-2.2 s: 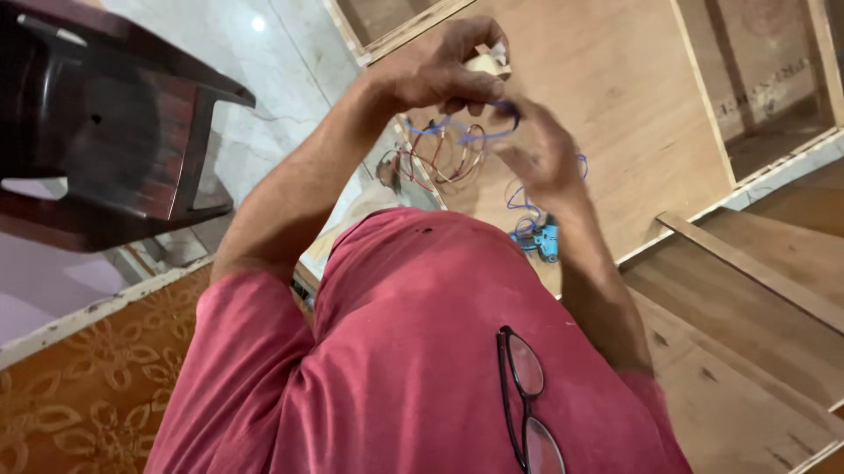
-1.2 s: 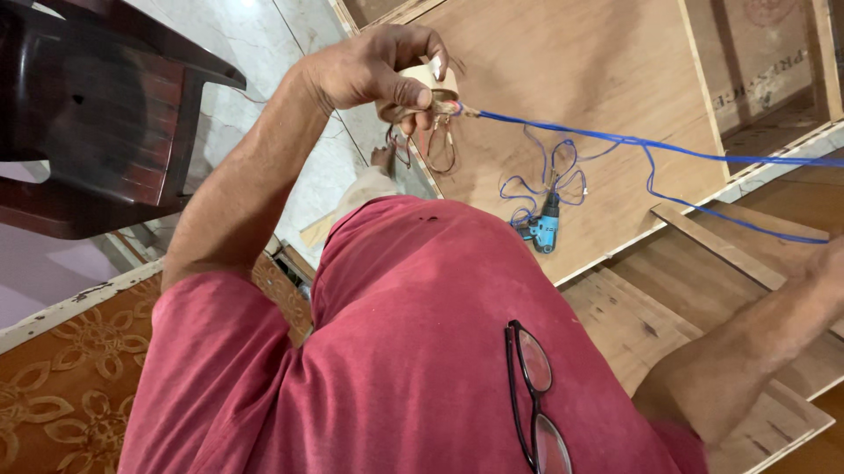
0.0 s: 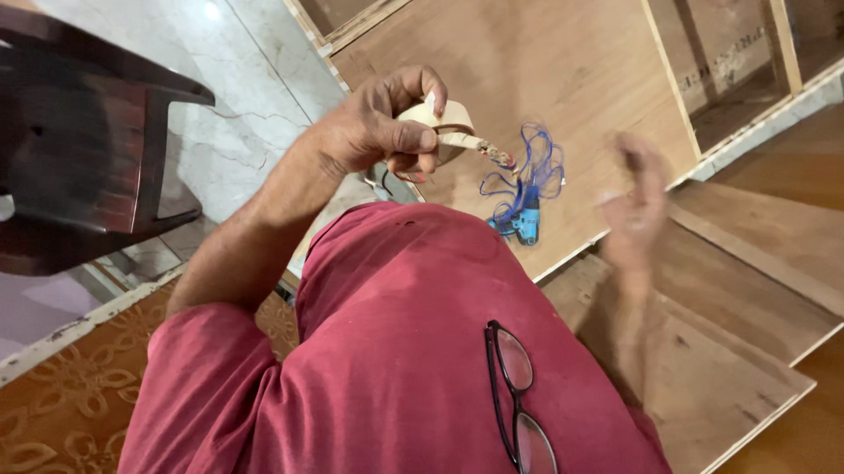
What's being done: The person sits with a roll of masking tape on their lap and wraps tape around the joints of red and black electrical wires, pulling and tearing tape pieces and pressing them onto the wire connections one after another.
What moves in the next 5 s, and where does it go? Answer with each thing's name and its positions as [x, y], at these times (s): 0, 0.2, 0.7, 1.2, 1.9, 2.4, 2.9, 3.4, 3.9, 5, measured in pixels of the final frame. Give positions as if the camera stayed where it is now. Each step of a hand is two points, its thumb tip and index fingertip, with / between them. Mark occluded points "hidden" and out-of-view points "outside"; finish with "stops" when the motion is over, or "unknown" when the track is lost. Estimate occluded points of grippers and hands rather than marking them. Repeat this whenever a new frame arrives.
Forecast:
masking tape roll: [435, 130] [450, 148] [435, 146] [434, 143] [469, 146] [564, 135] [602, 121] [603, 111] [514, 43] [482, 170]
joined blue, red and black wires: [501, 158] [498, 171] [488, 163] [488, 156] [537, 130] [661, 116] [680, 123] [675, 119] [582, 128] [507, 164]
left hand: [429, 138]/[433, 107] [444, 147]/[450, 118] [433, 133]/[438, 110] [430, 121]/[434, 101] [468, 113]/[471, 98] [591, 74]/[588, 59] [653, 37]/[647, 40] [652, 24]/[644, 26] [537, 62]/[523, 34] [486, 203]/[494, 152]
right hand: [602, 189]/[636, 134] [510, 188]/[508, 156] [483, 174]/[501, 157] [492, 172]/[495, 152] [542, 138]/[562, 125] [657, 129]/[682, 109] [688, 142]/[702, 117] [685, 138]/[698, 102] [604, 152]/[589, 124] [508, 172]/[510, 152]

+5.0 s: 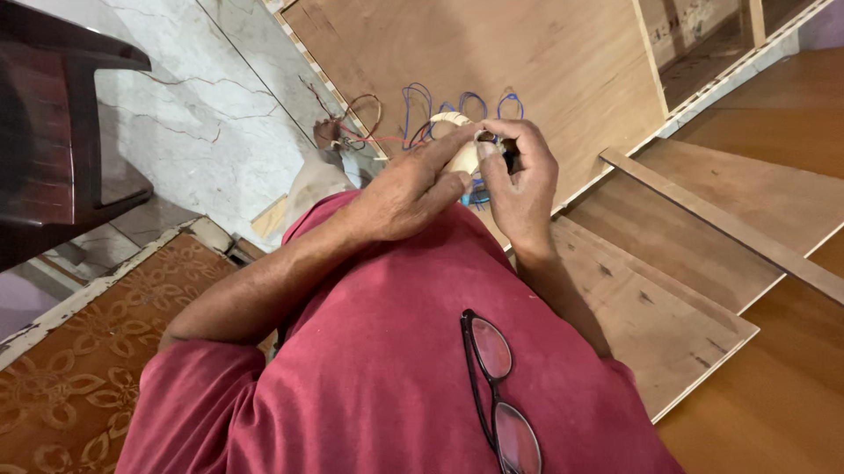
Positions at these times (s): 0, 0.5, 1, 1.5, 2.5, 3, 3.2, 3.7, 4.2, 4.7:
masking tape roll: [456, 145] [456, 151] [461, 142] [448, 143] [428, 147] [439, 155] [438, 157] [452, 160] [484, 113] [524, 114]
joined blue, red and black wires: [483, 137] [477, 137] [495, 100] [509, 131] [464, 154] [462, 141] [462, 141] [457, 133] [465, 134] [480, 145]
left hand: [461, 182]/[469, 124] [460, 183]/[471, 107] [459, 185]/[442, 156] [459, 192]/[455, 166] [445, 161]/[442, 158] [455, 150]/[452, 154] [456, 154]/[453, 160] [465, 145]/[455, 155] [472, 154]/[479, 142] [472, 149]/[497, 139]
right hand: [485, 146]/[486, 123] [478, 140]/[482, 141] [499, 134]/[503, 104] [484, 150]/[488, 141] [476, 182]/[486, 129] [477, 154]/[508, 101] [477, 152]/[502, 99] [473, 129]/[490, 98] [478, 145]/[511, 94] [500, 161]/[516, 135]

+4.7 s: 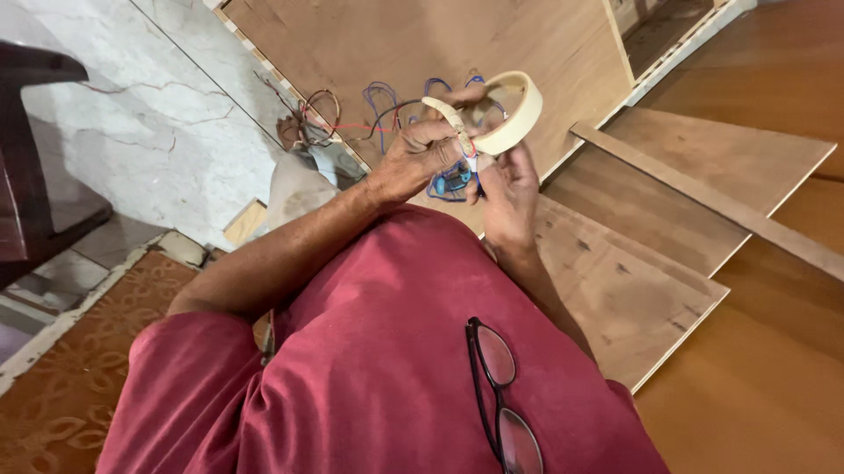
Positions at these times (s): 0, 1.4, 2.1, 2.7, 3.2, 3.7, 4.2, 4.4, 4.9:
masking tape roll: [504, 113] [444, 163] [445, 173] [437, 179] [473, 133] [471, 127] [488, 136] [488, 130] [472, 127]
joined blue, red and black wires: [466, 145] [449, 121] [459, 133] [446, 142] [449, 162] [455, 172] [462, 185] [467, 187] [473, 183]
left hand: [459, 151]/[481, 140] [417, 195]/[426, 184] [432, 218]/[436, 198] [420, 220]/[424, 211] [435, 170]/[450, 156] [441, 179]/[454, 163] [456, 163]/[465, 135] [474, 170]/[483, 150] [460, 164]/[470, 158]
right hand: [485, 158]/[498, 132] [477, 123]/[475, 112] [485, 146]/[482, 136] [474, 158]/[474, 150] [477, 184]/[477, 177] [449, 184]/[462, 164] [451, 186]/[459, 169] [449, 187]/[460, 168] [455, 180]/[465, 172]

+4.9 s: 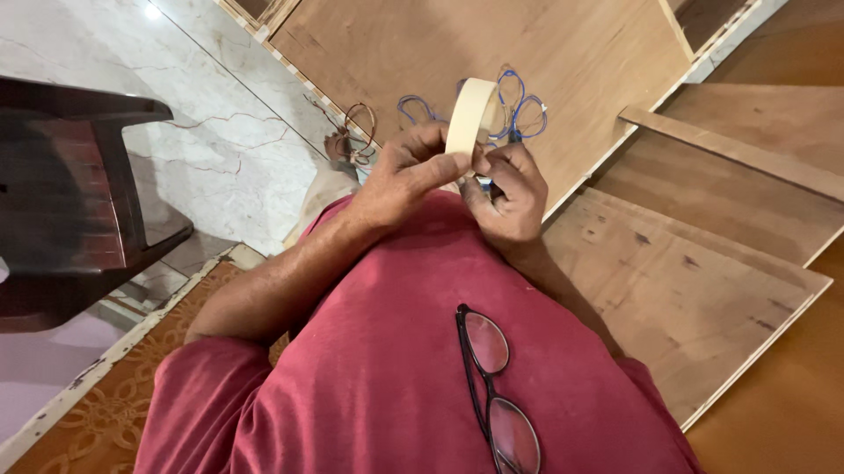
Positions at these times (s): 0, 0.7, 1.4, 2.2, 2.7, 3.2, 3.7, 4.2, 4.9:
masking tape roll: [472, 120] [481, 117] [481, 116] [480, 114] [458, 101] [457, 96] [452, 86] [438, 63] [459, 67]
joined blue, red and black wires: [483, 179] [474, 171] [474, 169] [477, 164] [479, 154] [476, 152] [463, 150] [468, 134] [467, 144]
left hand: [463, 160]/[476, 153] [454, 164]/[468, 145] [452, 162]/[472, 139] [447, 162]/[473, 139] [462, 155]/[477, 120] [468, 149]/[470, 135] [455, 134]/[464, 109] [445, 100]/[453, 72] [464, 100]/[472, 74]
right hand: [468, 177]/[477, 168] [459, 165]/[469, 159] [461, 161]/[471, 158] [462, 158]/[478, 164] [478, 159]/[497, 133] [482, 140]/[487, 133] [473, 146]/[481, 145] [465, 174]/[469, 167] [476, 124]/[495, 117]

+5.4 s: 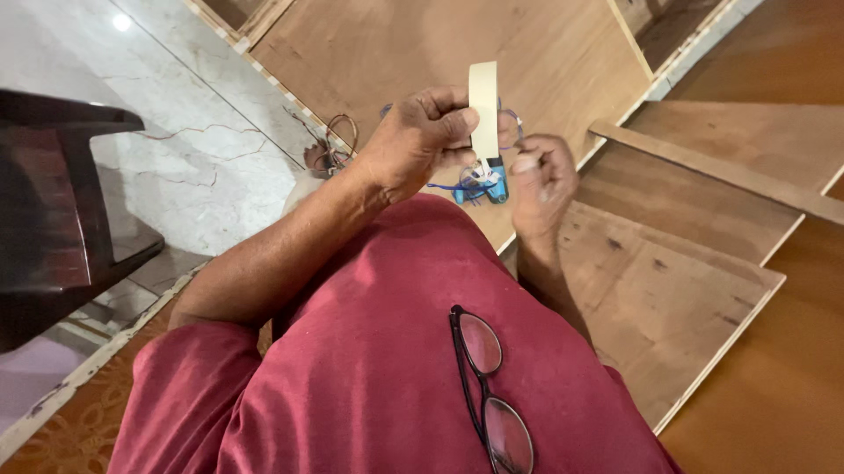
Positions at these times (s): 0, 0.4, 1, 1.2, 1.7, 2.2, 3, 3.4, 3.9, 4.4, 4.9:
masking tape roll: [484, 111] [537, 160] [536, 155] [538, 152] [546, 153] [566, 140] [571, 124] [600, 126] [596, 130] [714, 166] [539, 167]
joined blue, red and black wires: [483, 178] [507, 210] [501, 192] [499, 192] [513, 195] [526, 196] [543, 175] [551, 170] [533, 158] [461, 128] [485, 121]
left hand: [477, 111]/[496, 101] [530, 163]/[540, 161] [520, 177]/[526, 172] [509, 177]/[529, 173] [521, 187]/[559, 161] [519, 189]/[572, 133] [548, 152]/[560, 124] [545, 155]/[537, 138] [529, 173]/[518, 163] [470, 129]/[455, 137] [480, 120]/[462, 122]
right hand: [523, 154]/[525, 145] [548, 137]/[567, 93] [513, 129]/[555, 111] [503, 141]/[558, 106] [534, 161]/[572, 98] [563, 108]/[578, 78] [578, 82]/[600, 64] [625, 82]/[640, 73] [622, 82]/[635, 74] [744, 125]/[748, 106] [549, 131]/[504, 137]

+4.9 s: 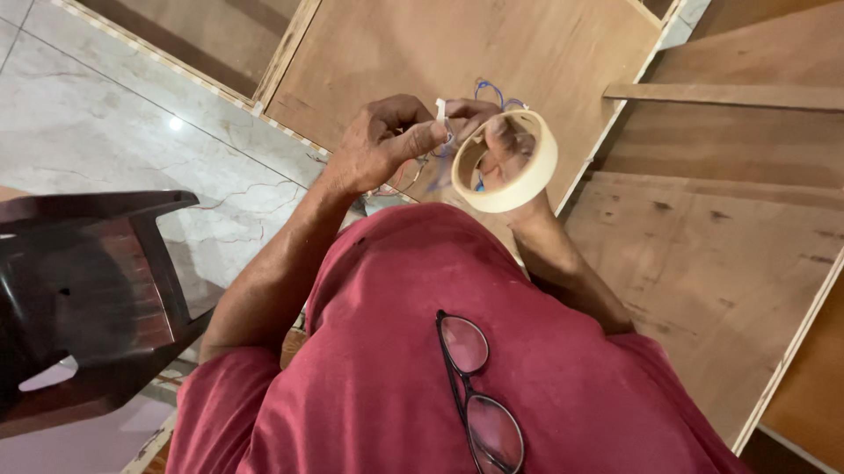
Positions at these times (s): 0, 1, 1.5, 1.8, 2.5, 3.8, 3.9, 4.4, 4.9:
masking tape roll: [504, 161] [487, 127] [453, 140] [439, 150] [419, 176] [404, 213] [404, 214] [406, 222] [411, 230]
joined blue, red and black wires: [444, 132] [417, 154] [416, 150] [406, 142] [404, 154] [409, 183] [408, 186] [404, 189] [402, 197]
left hand: [440, 132]/[430, 136] [377, 168]/[390, 142] [400, 168]/[413, 149] [386, 133]/[402, 123] [329, 161]/[329, 157] [397, 230]/[396, 208] [389, 234]/[394, 211] [399, 246]/[405, 221] [393, 251]/[402, 227]
right hand: [500, 126]/[465, 141] [476, 104]/[447, 128] [437, 113]/[429, 119] [428, 133]/[433, 108] [423, 197]/[436, 182] [419, 229]/[417, 199] [419, 236]/[415, 201] [416, 233]/[403, 203] [406, 241]/[405, 218]

